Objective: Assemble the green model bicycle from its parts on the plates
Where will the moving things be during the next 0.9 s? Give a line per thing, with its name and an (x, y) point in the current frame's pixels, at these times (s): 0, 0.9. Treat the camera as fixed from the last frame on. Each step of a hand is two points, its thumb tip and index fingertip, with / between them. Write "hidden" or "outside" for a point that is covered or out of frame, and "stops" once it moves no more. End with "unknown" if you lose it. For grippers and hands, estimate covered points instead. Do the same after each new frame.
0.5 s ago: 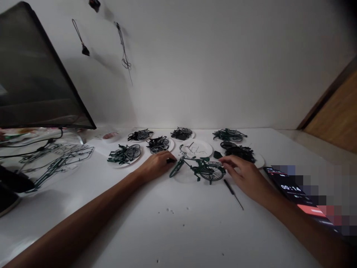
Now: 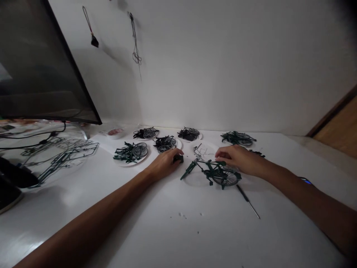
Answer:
right hand: (217, 158)/(218, 162) (230, 152)/(229, 150)

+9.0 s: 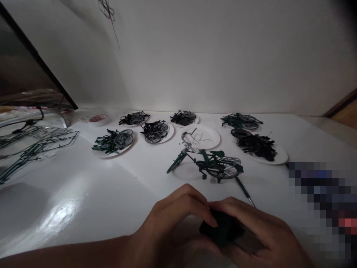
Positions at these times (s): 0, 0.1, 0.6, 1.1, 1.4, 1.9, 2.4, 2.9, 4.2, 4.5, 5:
dark green pannier half: (218, 228) (215, 227) (202, 201) (210, 205) (206, 215) (207, 236) (208, 241) (210, 242) (212, 205) (213, 216) (211, 203)
dark green pannier half: (225, 227) (223, 227) (217, 206) (215, 206) (210, 213) (211, 236) (213, 241) (214, 242) (216, 208) (217, 219) (215, 206)
left hand: (214, 254)/(218, 224) (218, 256)/(221, 226) (199, 192)/(194, 192) (203, 206)/(216, 195) (212, 235)/(224, 202) outside/(229, 222) outside/(234, 217) outside/(226, 216) (204, 214)/(214, 198) (198, 217)/(210, 216) (207, 213)/(205, 201)
right hand: (214, 233)/(204, 214) (216, 225)/(199, 200) (219, 207)/(208, 200) (223, 209)/(210, 183) (218, 213)/(205, 184) (213, 230)/(194, 197) (215, 237)/(192, 214) (214, 236)/(190, 208) (218, 210)/(212, 205) (225, 221)/(210, 221) (216, 210)/(217, 204)

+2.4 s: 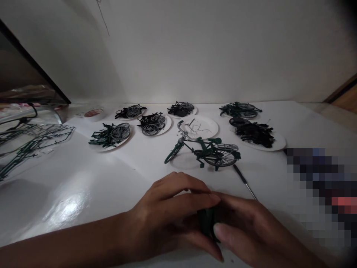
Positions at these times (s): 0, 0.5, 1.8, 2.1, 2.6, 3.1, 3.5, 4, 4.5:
dark green pannier half: (205, 222) (206, 223) (209, 189) (210, 200) (208, 188) (209, 215) (209, 230) (212, 255) (203, 201)
dark green pannier half: (209, 222) (211, 223) (213, 193) (214, 202) (212, 191) (212, 217) (211, 232) (214, 258) (206, 203)
left hand: (224, 259)/(230, 199) outside/(222, 199) (201, 198)/(211, 183) (195, 201)/(207, 200) (204, 197)/(203, 187) (210, 213)/(211, 204) (208, 223)/(208, 215) (199, 227)/(208, 224) (207, 216)/(194, 206)
right hand: (212, 218)/(189, 198) (210, 217)/(187, 193) (215, 194)/(210, 190) (222, 204)/(208, 204) (214, 195)/(214, 188) (227, 216)/(226, 224) (231, 237)/(217, 241) (245, 247)/(225, 257) (231, 207)/(212, 202)

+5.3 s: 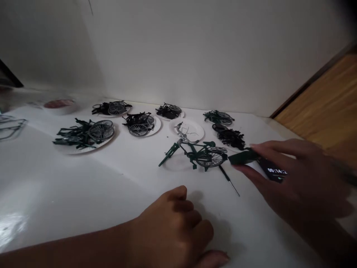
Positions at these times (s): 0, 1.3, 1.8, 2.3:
dark green pannier half: (243, 157) (205, 187) (228, 158) (218, 158)
dark green pannier half: (244, 158) (206, 187) (229, 159) (219, 158)
right hand: (243, 162)/(246, 150) (209, 192)/(199, 175) (232, 166)/(229, 153) (222, 162)/(221, 152)

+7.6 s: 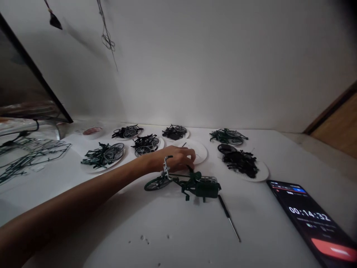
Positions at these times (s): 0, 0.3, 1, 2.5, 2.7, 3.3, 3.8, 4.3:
slim green tube part: hidden hidden hidden (162, 169) (168, 196) (180, 217) (193, 214) (183, 213)
left hand: (188, 169)/(193, 171) (183, 171)/(185, 170) (164, 171)/(165, 175) (153, 169)/(160, 168) (159, 189)/(168, 190) (172, 149)/(177, 150) (180, 232)/(188, 214) (176, 216)/(173, 215)

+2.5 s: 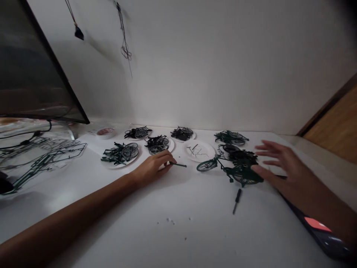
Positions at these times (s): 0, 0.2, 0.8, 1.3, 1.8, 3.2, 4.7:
slim green tube part: (179, 165) (193, 183) (203, 201) (211, 199) (204, 198) (198, 199) (199, 197)
thin dark rod part: hidden hidden hidden (196, 201) (193, 203) (179, 201) hidden
left hand: (171, 165)/(176, 164) (185, 178)/(193, 178) (187, 147)/(191, 148) (204, 211)/(208, 199) (199, 200)/(196, 200) (198, 207)/(202, 198) (196, 187)/(196, 187)
right hand: (254, 163)/(260, 143) (250, 176)/(246, 169) (202, 198)/(202, 209) (201, 200)/(198, 202) (202, 198)/(197, 198) (216, 212)/(197, 194) (211, 208)/(196, 199)

